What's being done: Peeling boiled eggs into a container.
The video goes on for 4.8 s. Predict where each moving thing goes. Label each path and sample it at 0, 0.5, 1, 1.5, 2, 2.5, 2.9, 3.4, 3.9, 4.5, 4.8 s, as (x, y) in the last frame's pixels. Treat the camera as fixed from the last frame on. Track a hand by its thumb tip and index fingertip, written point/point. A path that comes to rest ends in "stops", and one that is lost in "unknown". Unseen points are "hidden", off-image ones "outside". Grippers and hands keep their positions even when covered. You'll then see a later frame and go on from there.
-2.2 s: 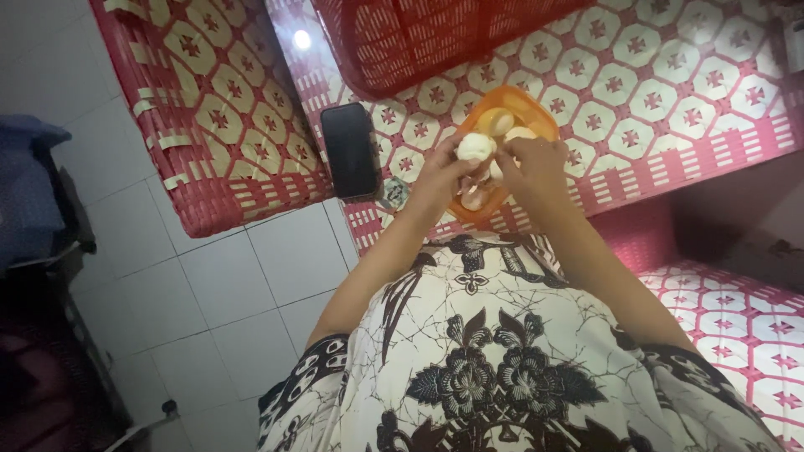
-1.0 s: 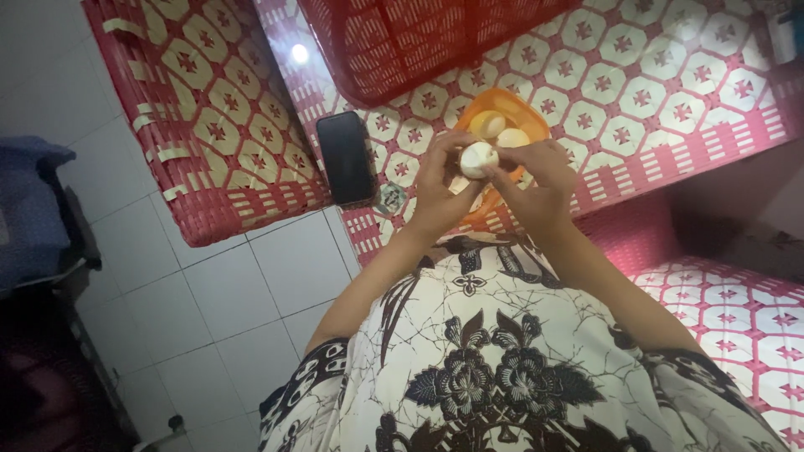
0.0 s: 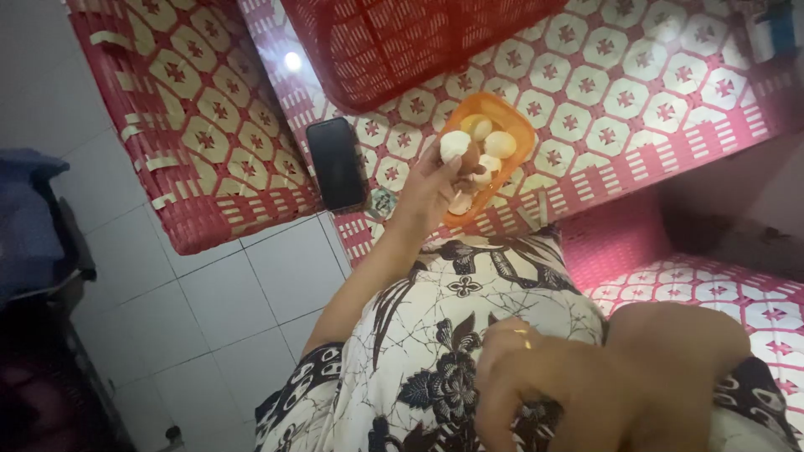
partly peeled boiled egg: (456, 148) (468, 154) (476, 168) (471, 171) (475, 175) (474, 172) (473, 168) (466, 161) (463, 173) (456, 176) (450, 172)
left hand: (455, 157)/(462, 135) (472, 168)/(469, 138) (472, 186)/(472, 150) (464, 179)/(470, 159) (459, 173)/(472, 170) (462, 175)/(474, 156) (467, 184)/(468, 143) (458, 167)/(465, 139) (450, 165)/(461, 148) (446, 161)/(463, 153) (435, 154)/(460, 144)
right hand: outside (546, 196)/(514, 188) (480, 186)/(470, 152) (481, 181)/(479, 155) (485, 169)/(485, 154) (497, 159)/(502, 156) (519, 150)/(513, 158) outside/(612, 426) (469, 181)/(466, 143) (466, 172)/(455, 153) (463, 174)/(459, 153)

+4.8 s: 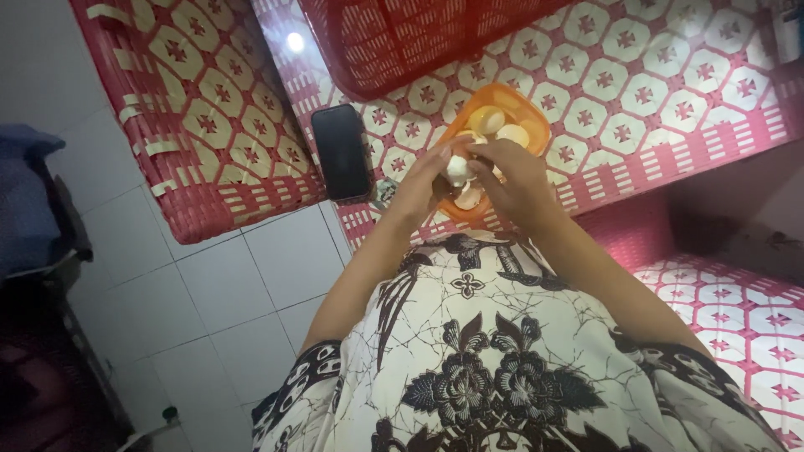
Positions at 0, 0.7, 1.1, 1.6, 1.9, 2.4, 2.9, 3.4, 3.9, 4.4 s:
partly peeled boiled egg: (459, 167) (464, 166) (461, 164) (461, 165) (463, 173) (470, 178) (471, 178) (475, 172) (469, 159) (469, 162)
left hand: (444, 148)/(469, 139) (446, 150)/(474, 141) (445, 151)/(462, 136) (460, 155)/(472, 152) (457, 153)/(469, 150) (466, 164)/(481, 153) (469, 167)/(482, 159) (466, 171)/(482, 150) (459, 163)/(469, 136) (455, 157)/(470, 138)
right hand: (472, 169)/(469, 148) (483, 160)/(480, 153) (485, 166)/(482, 152) (465, 174)/(467, 147) (473, 170)/(472, 146) (480, 170)/(473, 153) (487, 174)/(477, 159) (497, 151)/(496, 146) (465, 170)/(472, 152) (501, 155)/(493, 144)

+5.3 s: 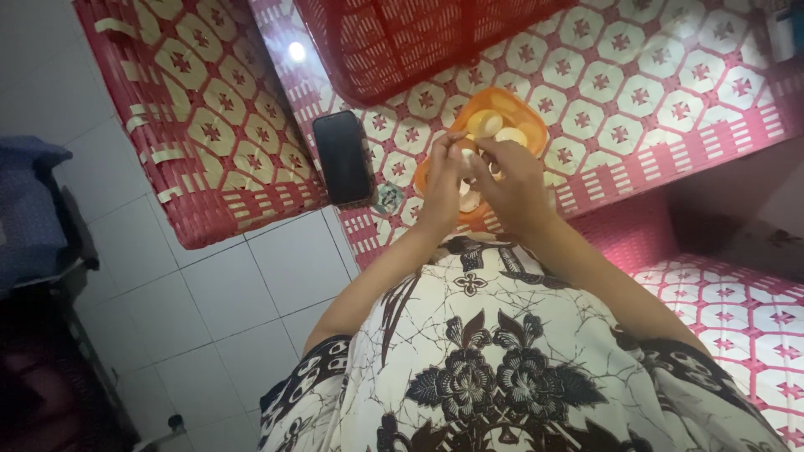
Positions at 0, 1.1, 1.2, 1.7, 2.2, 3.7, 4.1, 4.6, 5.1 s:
left hand: (450, 150)/(462, 135) (456, 153)/(462, 140) (449, 152)/(459, 137) (437, 149)/(454, 138) (433, 143)/(457, 134) (449, 149)/(465, 143) (446, 150)/(469, 145) (429, 143)/(467, 144) (445, 137)/(456, 132)
right hand: (473, 162)/(479, 145) (481, 160)/(483, 153) (485, 154)/(485, 150) (468, 157)/(470, 142) (483, 150)/(483, 140) (470, 160)/(473, 147) (476, 160)/(474, 149) (490, 149)/(488, 143) (462, 173)/(464, 159)

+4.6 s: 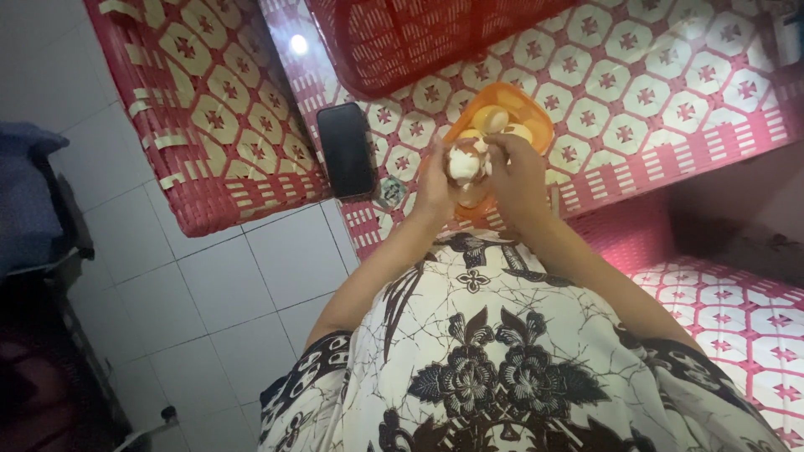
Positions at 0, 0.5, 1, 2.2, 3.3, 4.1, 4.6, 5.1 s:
partly peeled boiled egg: (464, 163) (465, 161) (467, 163) (466, 155) (465, 154) (467, 154) (448, 149) (453, 166)
left hand: (433, 138)/(472, 140) (449, 132)/(460, 127) (452, 130)/(465, 127) (480, 169)/(476, 135) (471, 169)/(466, 136) (473, 161)/(471, 138) (457, 145)/(460, 130) (471, 155)/(479, 155)
right hand: (495, 145)/(493, 140) (466, 169)/(468, 155) (478, 163)/(475, 156) (484, 153)/(484, 138) (497, 157)/(492, 150) (501, 142)/(490, 139) (513, 136)/(492, 134) (488, 164)/(484, 132)

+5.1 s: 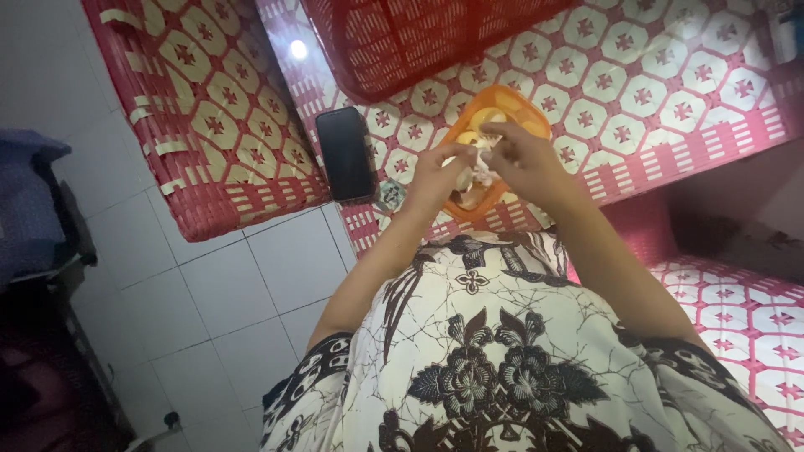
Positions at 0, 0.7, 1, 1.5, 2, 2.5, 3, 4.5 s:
partly peeled boiled egg: (452, 166) (451, 166) (453, 165) (454, 165) (457, 172) (456, 159) (448, 148) (465, 151)
left hand: (470, 154)/(478, 154) (468, 149)/(473, 146) (470, 148)/(475, 147) (475, 148)/(477, 150) (456, 144)/(470, 149) (445, 152)/(467, 151) (442, 148)/(452, 129) (454, 139)/(470, 135)
right hand: (487, 164)/(483, 131) (486, 154)/(481, 141) (483, 149)/(480, 144) (484, 149)/(482, 146) (499, 150)/(494, 142) (664, 382)/(661, 388) (519, 164)/(517, 155) (474, 156)/(484, 136)

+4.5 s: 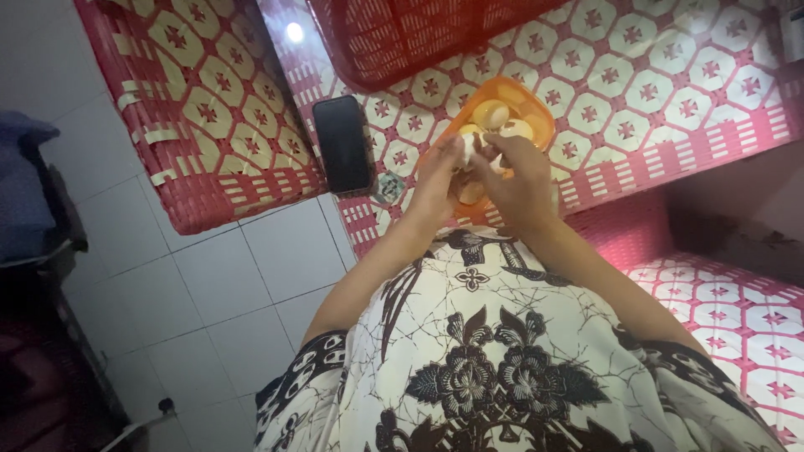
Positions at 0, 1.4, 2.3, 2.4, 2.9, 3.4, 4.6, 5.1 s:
partly peeled boiled egg: (466, 149) (464, 160) (467, 158) (466, 158) (468, 159) (455, 155) (464, 160) (437, 155)
left hand: (455, 138)/(471, 133) (453, 139)/(475, 153) (455, 143)/(474, 152) (454, 144)/(473, 152) (455, 145)/(477, 150) (446, 137)/(471, 141) (457, 143)/(469, 156) (424, 138)/(456, 148)
right hand: (475, 155)/(486, 135) (472, 159)/(474, 142) (476, 161)/(478, 147) (479, 160)/(479, 146) (481, 159)/(481, 146) (485, 159)/(481, 147) (474, 162)/(477, 150) (493, 163)/(493, 150)

